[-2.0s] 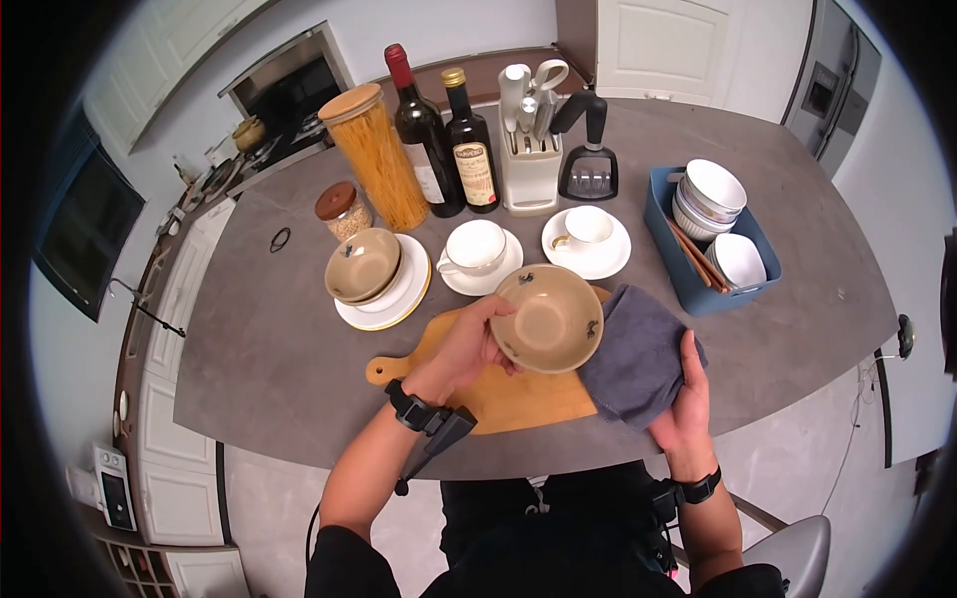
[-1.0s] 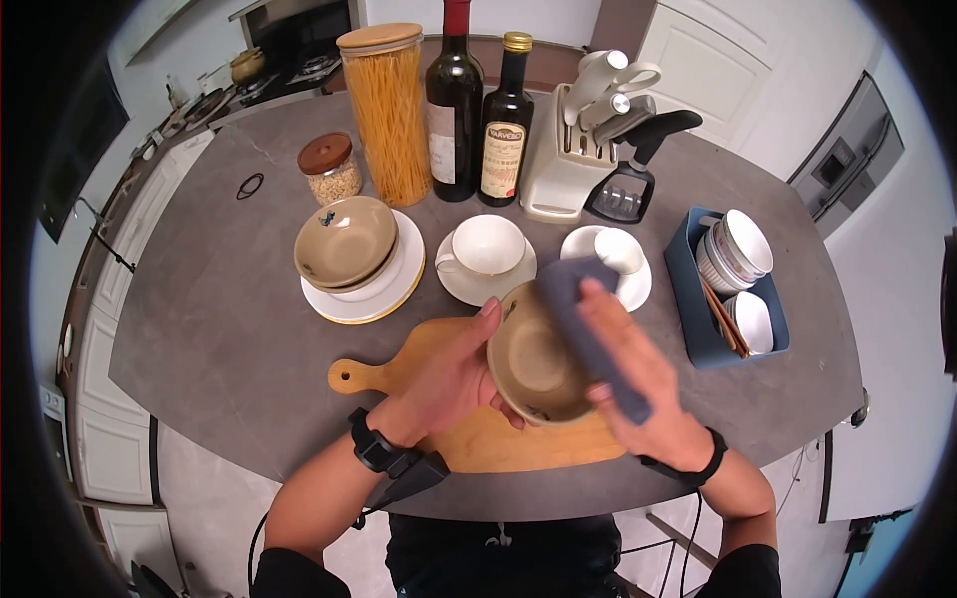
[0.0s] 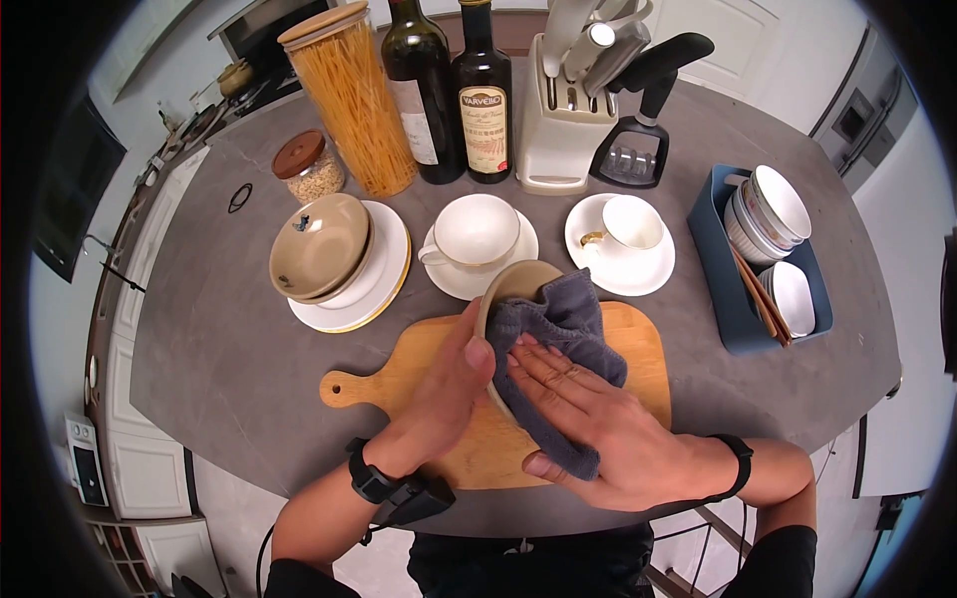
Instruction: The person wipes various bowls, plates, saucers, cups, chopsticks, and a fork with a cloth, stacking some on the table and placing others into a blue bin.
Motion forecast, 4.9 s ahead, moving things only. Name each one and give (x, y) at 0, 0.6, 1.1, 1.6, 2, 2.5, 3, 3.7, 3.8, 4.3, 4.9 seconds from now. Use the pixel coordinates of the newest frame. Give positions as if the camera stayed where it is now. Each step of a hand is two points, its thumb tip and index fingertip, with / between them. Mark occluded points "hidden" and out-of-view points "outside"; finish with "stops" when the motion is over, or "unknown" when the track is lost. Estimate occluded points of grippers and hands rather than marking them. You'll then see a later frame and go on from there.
dark grey cloth: (556, 341) (565, 378) (563, 297) (555, 368) (678, 281) (561, 397) (586, 370) (582, 365) (596, 355) (581, 371) (608, 332)
tan ceramic bowl: (526, 336) (532, 336) (536, 369) (524, 326) (550, 370) (568, 449) (545, 402) (540, 358) (542, 368) (555, 416) (555, 335)
left hand: (475, 338)/(512, 308) (468, 365)/(506, 287) (441, 311)/(531, 295) (469, 351)/(505, 282) (474, 316)/(537, 304) (517, 376)/(564, 366) (529, 408)/(548, 324) (540, 462)/(516, 283) (542, 441)/(519, 284) (547, 424)/(552, 359) (530, 413)/(516, 287)
right hand: (524, 469)/(516, 362) (595, 405)/(538, 399) (572, 429)/(567, 321) (562, 449)/(541, 395) (838, 268)/(696, 205) (570, 418)/(534, 335) (572, 353)/(598, 331) (577, 319)/(567, 322) (588, 324)/(595, 314) (593, 383)/(602, 343) (599, 307)/(596, 287)

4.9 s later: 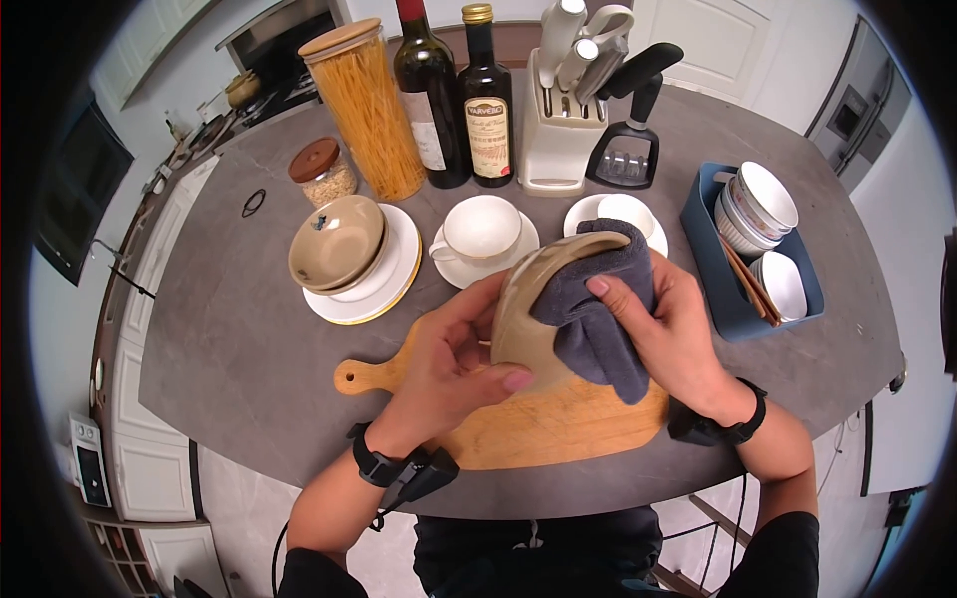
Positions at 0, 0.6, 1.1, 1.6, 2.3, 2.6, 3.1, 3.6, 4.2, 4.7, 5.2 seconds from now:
dark grey cloth: (601, 306) (595, 319) (582, 334) (643, 307) (649, 285) (654, 245) (604, 284) (575, 393) (665, 367) (707, 398) (702, 415)
tan ceramic bowl: (553, 309) (546, 360) (530, 271) (539, 289) (514, 303) (553, 351) (509, 295) (545, 332) (599, 406) (588, 337) (616, 360)
left hand: (533, 378)/(518, 269) (540, 356)/(543, 306) (487, 297)/(479, 244) (488, 311)/(537, 311) (445, 291)/(485, 250) (502, 345)/(534, 287) (464, 297)/(492, 245) (523, 375)/(542, 294) (560, 458)/(592, 402) (532, 393)/(578, 357) (528, 429)/(575, 389)
right hand: (591, 283)/(589, 268) (590, 320)/(602, 289) (580, 311)/(562, 310) (624, 312)/(637, 265) (634, 269)/(643, 220) (655, 213)/(666, 209) (573, 330)/(579, 255) (559, 417)/(520, 357) (615, 282)/(598, 316) (672, 260)/(635, 323) (667, 356)/(661, 354)

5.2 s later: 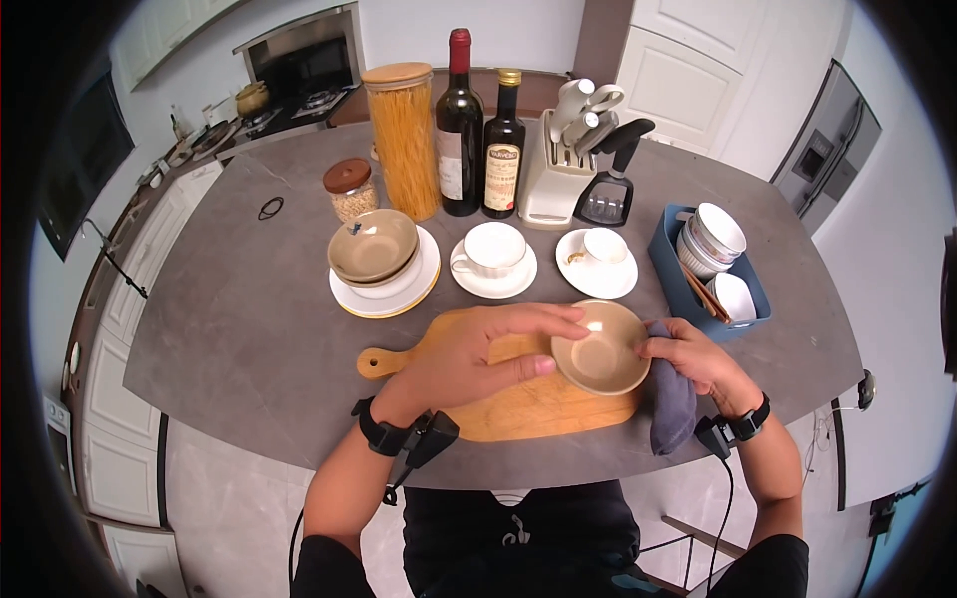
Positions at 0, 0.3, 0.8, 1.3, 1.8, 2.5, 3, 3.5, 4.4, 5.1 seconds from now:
dark grey cloth: (671, 392) (687, 388) (638, 466) (611, 486) (595, 441) (593, 423) (606, 432) (642, 439) (590, 459) (603, 454)
left hand: (554, 367)/(585, 337) (548, 344)/(570, 325) (637, 469)/(620, 391) (565, 473)/(565, 455) (515, 417)/(522, 388) (541, 423)/(547, 385) (576, 430)/(559, 420) (632, 447)/(618, 434) (555, 470)/(595, 428) (591, 455)/(593, 435)
right hand: (640, 344)/(635, 347) (656, 326)/(653, 325) (681, 391)/(617, 365) (659, 445)/(625, 418) (634, 418)/(614, 389) (633, 441)/(623, 406) (630, 459)/(627, 407) (635, 443)/(643, 410) (622, 440)/(628, 429) (618, 463)/(626, 430)

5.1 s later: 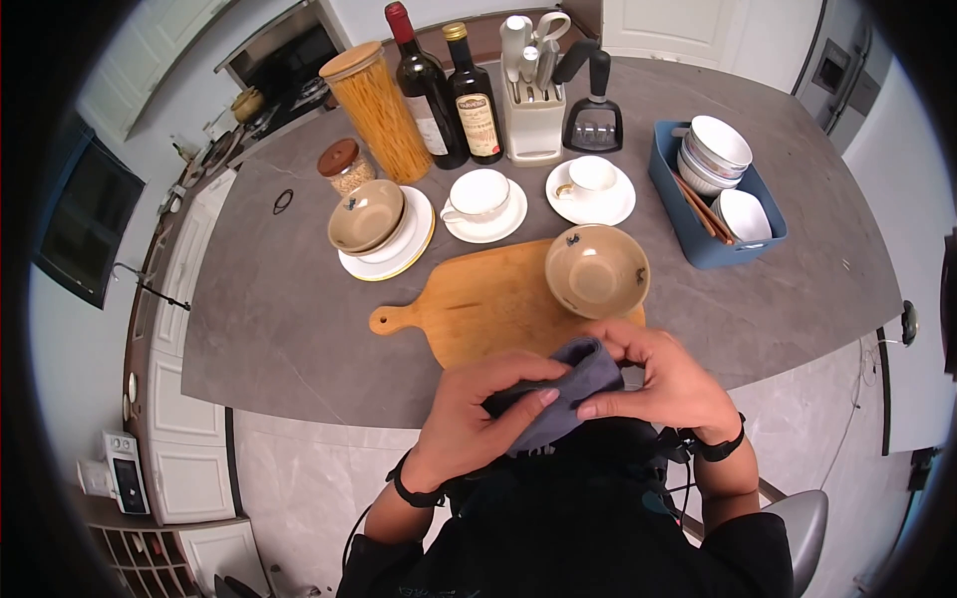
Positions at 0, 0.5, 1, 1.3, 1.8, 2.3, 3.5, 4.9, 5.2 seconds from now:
dark grey cloth: (564, 395) (579, 392) (618, 333) (675, 334) (598, 330) (562, 297) (547, 408) (571, 311) (511, 354)
tan ceramic bowl: (365, 215) (365, 215) (365, 215) (364, 212) (459, 265) (523, 352) (501, 332) (479, 361) (518, 407)
left hand: (555, 396)/(553, 376) (550, 351)/(550, 317) (383, 232)/(379, 215) (371, 242)/(372, 241) (442, 310)/(441, 286) (502, 409)/(501, 390) (520, 397)/(411, 277) (509, 419)/(453, 293) (488, 387)/(504, 342)
right hand: (576, 405)/(589, 370) (698, 399)/(598, 328) (684, 334)/(628, 303) (748, 337)/(696, 305) (553, 397)/(577, 269) (555, 259)/(512, 266) (545, 340)/(520, 329) (643, 281)/(573, 260) (547, 387)/(488, 325)

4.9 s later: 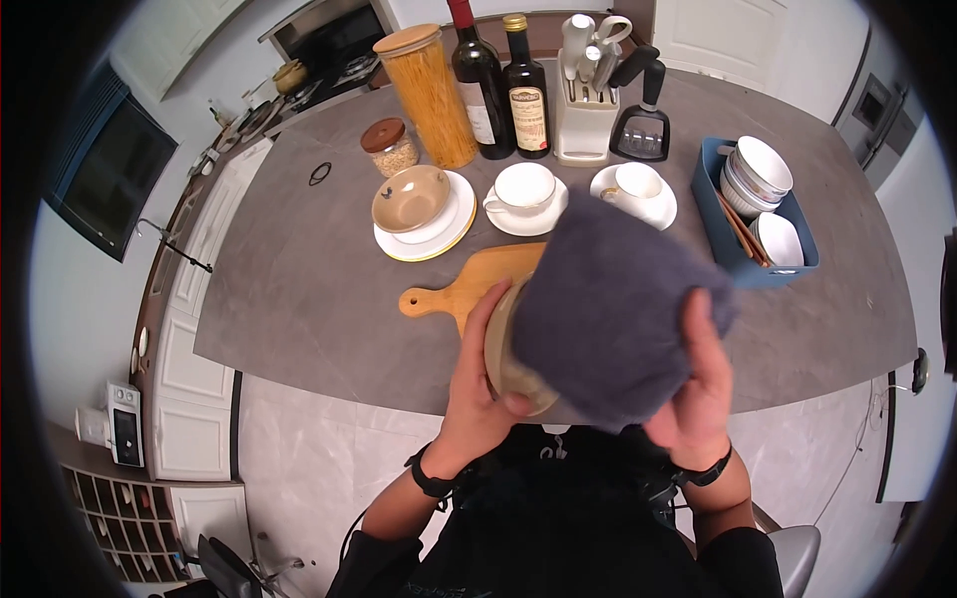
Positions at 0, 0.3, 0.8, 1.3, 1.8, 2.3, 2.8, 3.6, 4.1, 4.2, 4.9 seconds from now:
dark grey cloth: (616, 311) (549, 348) (663, 368) (708, 410) (704, 406) (687, 410) (674, 414) (586, 329) (561, 372) (567, 381) (557, 450)
tan ceramic bowl: (517, 351) (546, 403) (590, 366) (633, 255) (639, 268) stops
tan ceramic bowl: (410, 199) (410, 199) (410, 199) (410, 199) (410, 199) (410, 199) (405, 197) (531, 375) (517, 284) (517, 289) (497, 360)
left hand: (543, 413)/(495, 281) (521, 379)/(537, 336) (578, 387)/(588, 302) (606, 248)/(614, 236) (609, 256)/(612, 228) (572, 238)/(560, 216) (412, 231)/(412, 223) (526, 437)/(527, 423) (520, 363)/(531, 331) (522, 361)/(542, 322) (484, 449)/(448, 313)
right hand: (691, 289)/(622, 261) (579, 386)/(532, 316) (648, 365)/(661, 334) (716, 405)/(699, 379) (710, 399)/(694, 376) (719, 404)/(696, 385) (717, 413)/(690, 390) (573, 281)/(527, 266) (573, 346)/(530, 309) (579, 355)/(530, 320) (557, 386)/(526, 375)

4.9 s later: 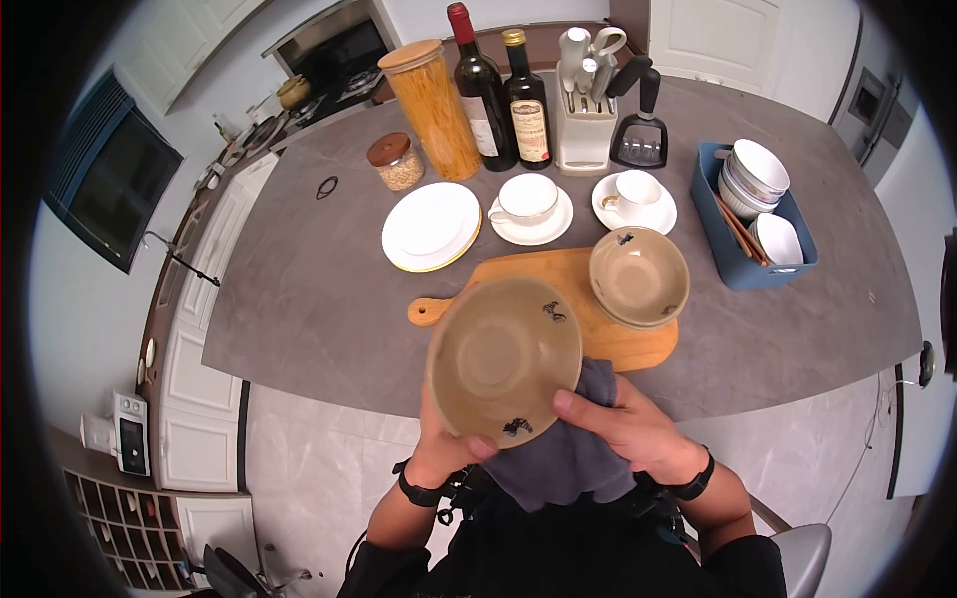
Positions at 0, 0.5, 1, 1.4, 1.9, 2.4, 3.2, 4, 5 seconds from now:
dark grey cloth: (565, 448) (538, 357) (583, 401) (544, 359) (639, 398) (679, 399) (680, 394) (676, 393) (591, 383)
tan ceramic bowl: (505, 362) (508, 386) (513, 356) (544, 426) (567, 386) (648, 263) (646, 268) stops
white plate: (429, 224) (429, 224) (429, 224) (429, 224) (429, 224) (429, 224) (429, 224) (427, 225) (422, 298)
left hand: (494, 447)/(457, 318) (446, 379)/(493, 336) (570, 436)/(477, 311) (516, 420)/(532, 347) (556, 429)/(549, 318) (611, 254)/(615, 236) (611, 267)/(613, 240) (394, 233)/(371, 236) (397, 338)/(407, 301)
right hand: (564, 385)/(533, 376) (591, 417)/(535, 366) (617, 350)/(553, 338) (565, 394)/(513, 327) (616, 381)/(611, 354) (683, 386)/(671, 370) (688, 382)/(674, 364) (691, 376)/(678, 357) (618, 400)/(591, 337)

